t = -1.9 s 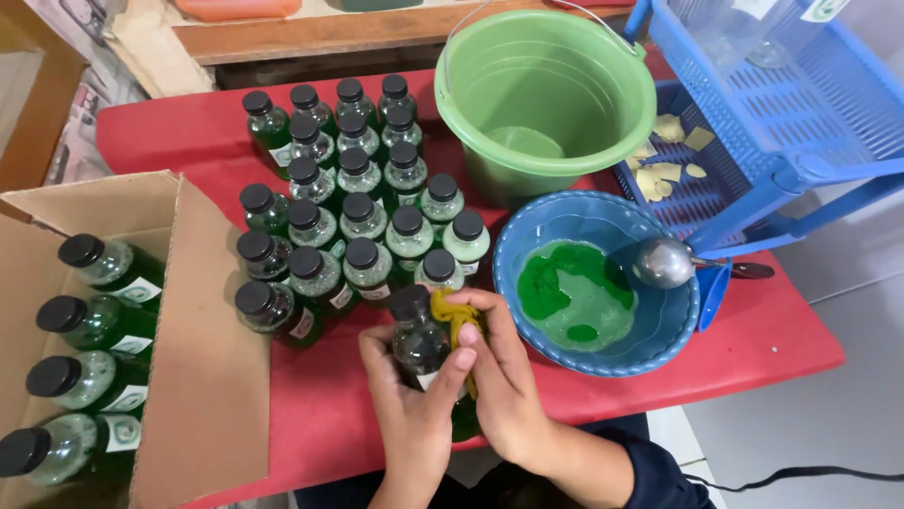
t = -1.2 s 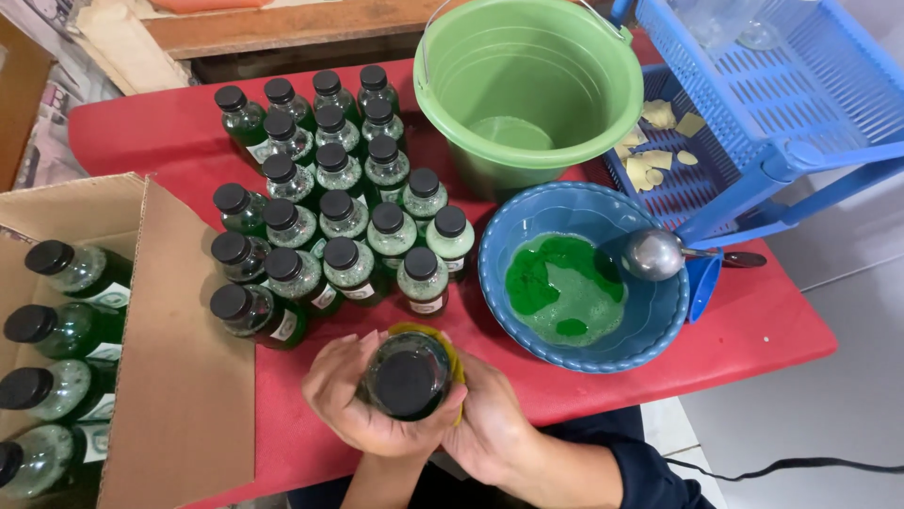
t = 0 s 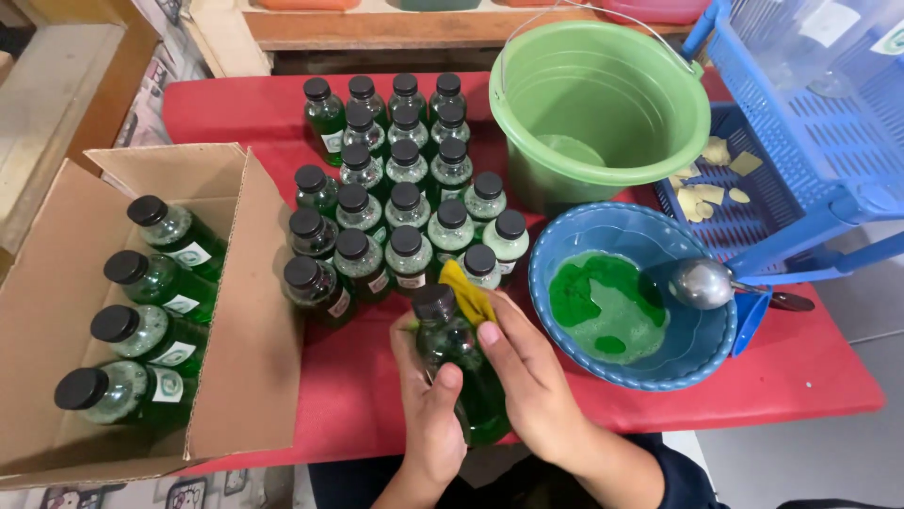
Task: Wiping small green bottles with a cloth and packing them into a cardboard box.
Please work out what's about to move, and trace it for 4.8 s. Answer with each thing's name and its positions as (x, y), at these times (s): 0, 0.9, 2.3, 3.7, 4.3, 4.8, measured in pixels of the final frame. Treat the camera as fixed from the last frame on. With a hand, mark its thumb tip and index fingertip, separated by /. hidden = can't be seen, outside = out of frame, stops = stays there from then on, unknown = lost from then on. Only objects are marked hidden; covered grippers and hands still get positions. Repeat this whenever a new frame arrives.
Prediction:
small green bottle with black cap: (459, 362) (418, 366) (438, 356) (451, 390) (311, 479) (41, 351)
yellow cloth: (468, 294) (458, 336) (472, 329) (447, 357) (448, 328) (427, 341)
left hand: (450, 370)/(437, 315) (422, 389)/(372, 330) (394, 340)/(407, 300) (485, 398)/(450, 335) (370, 506)/(305, 402) (103, 369)/(42, 294)
right hand: (484, 325)/(459, 297) (482, 340)/(448, 337) (493, 348)/(459, 331) (430, 354)/(472, 359) (471, 281)/(411, 309) (431, 338)/(399, 317)

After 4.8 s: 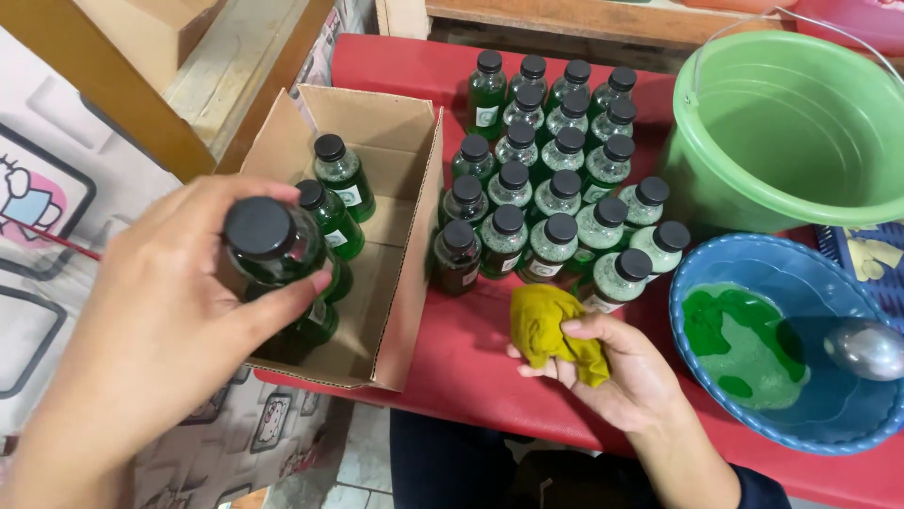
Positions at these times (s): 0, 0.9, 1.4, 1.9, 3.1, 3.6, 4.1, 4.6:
small green bottle with black cap: (280, 254) (343, 348) (333, 343) (323, 338) stops
small green bottle with black cap and foam: (614, 281) (614, 281) (614, 281) (614, 281) (614, 281) (615, 283) (586, 382) (578, 383)
yellow cloth: (554, 331) (562, 329) (602, 320) (604, 333) (660, 362) (696, 370) (646, 365) (621, 356)
left hand: (318, 282)/(288, 205) (357, 319)/(318, 340) (461, 353)/(447, 301) (596, 339)/(575, 311) (605, 313)/(593, 294) (645, 295)/(589, 261) (605, 409)/(585, 344) (619, 415)/(603, 349)
right hand: (566, 329)/(524, 300) (572, 363)/(539, 299) (633, 305)/(578, 277) (631, 353)/(606, 334) (662, 365)/(665, 340) (686, 366)/(686, 337) (637, 361)/(637, 344) (640, 359)/(598, 342)

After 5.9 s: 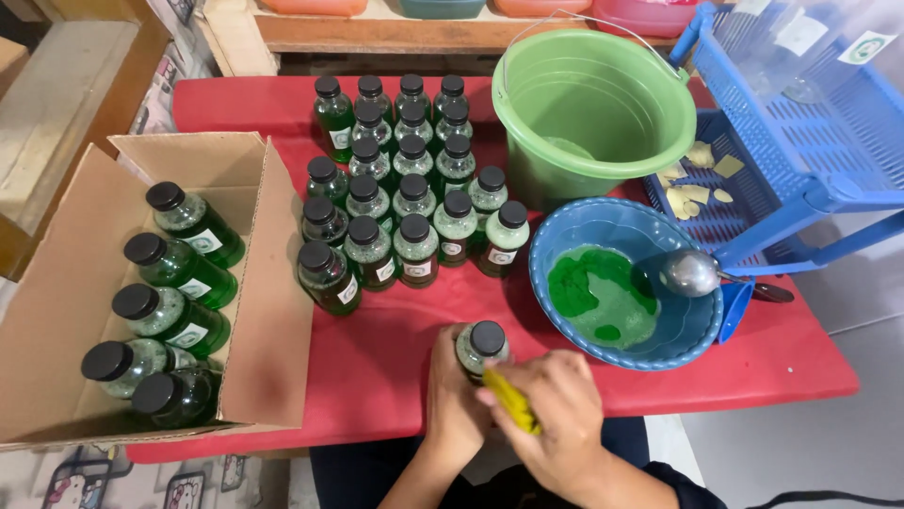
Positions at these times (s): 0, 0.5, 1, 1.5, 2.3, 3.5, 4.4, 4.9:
small green bottle with black cap and foam: (482, 353) (475, 356) (478, 352) (479, 352) (484, 356) (464, 388) (445, 353) (462, 341)
yellow cloth: (511, 399) (467, 340) (474, 325) (513, 346) (475, 378) (460, 343) (472, 357) (474, 342)
left hand: (506, 364)/(473, 337) (512, 367)/(463, 316) (510, 365)/(465, 328) (503, 363)/(469, 331) (491, 365)/(482, 351) (491, 376)/(463, 350) (434, 351)/(440, 325) (449, 355)/(447, 322)
right hand: (480, 400)/(493, 371) (460, 319)/(450, 343) (478, 302)/(460, 330) (508, 374)/(507, 322) (448, 390)/(450, 370) (458, 365)/(445, 351) (476, 396)/(475, 341) (473, 375)/(462, 333)

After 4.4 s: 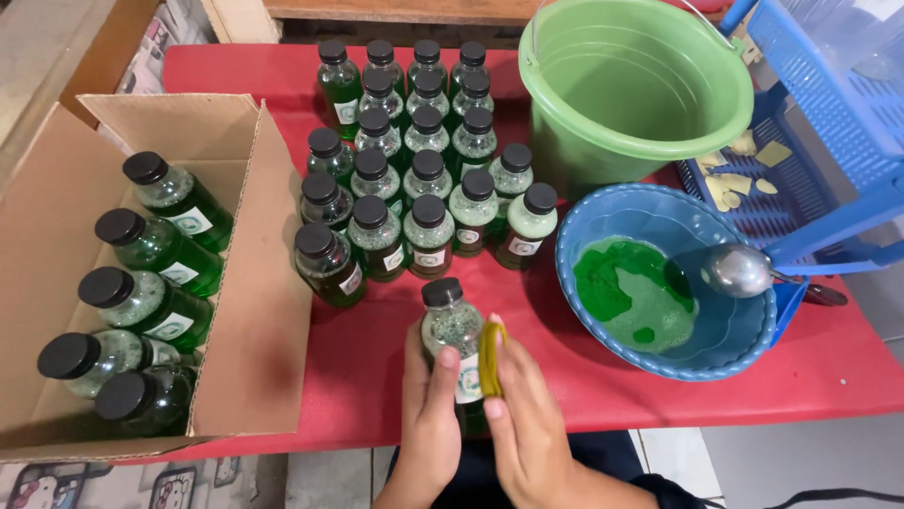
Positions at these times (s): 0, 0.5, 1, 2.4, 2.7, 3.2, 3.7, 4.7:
small green bottle with black cap and foam: (459, 353) (478, 341) (493, 383) (449, 332) (486, 345) (490, 349) (485, 352) (423, 325)
yellow cloth: (490, 359) (495, 343) (522, 337) (520, 379) (520, 333) (519, 330) (515, 316) (487, 423)
left hand: (447, 352)/(453, 321) (464, 356)/(461, 318) (459, 370)/(483, 348) (402, 314)/(434, 287) (475, 350)/(472, 324) (513, 372)/(476, 330) (469, 352)/(466, 301) (454, 354)/(390, 293)
right hand: (495, 405)/(494, 341) (493, 381)/(481, 333) (532, 340)/(498, 320) (541, 414)/(519, 366) (525, 379)/(522, 298) (534, 371)/(523, 307) (525, 341)/(500, 298) (492, 379)/(453, 422)

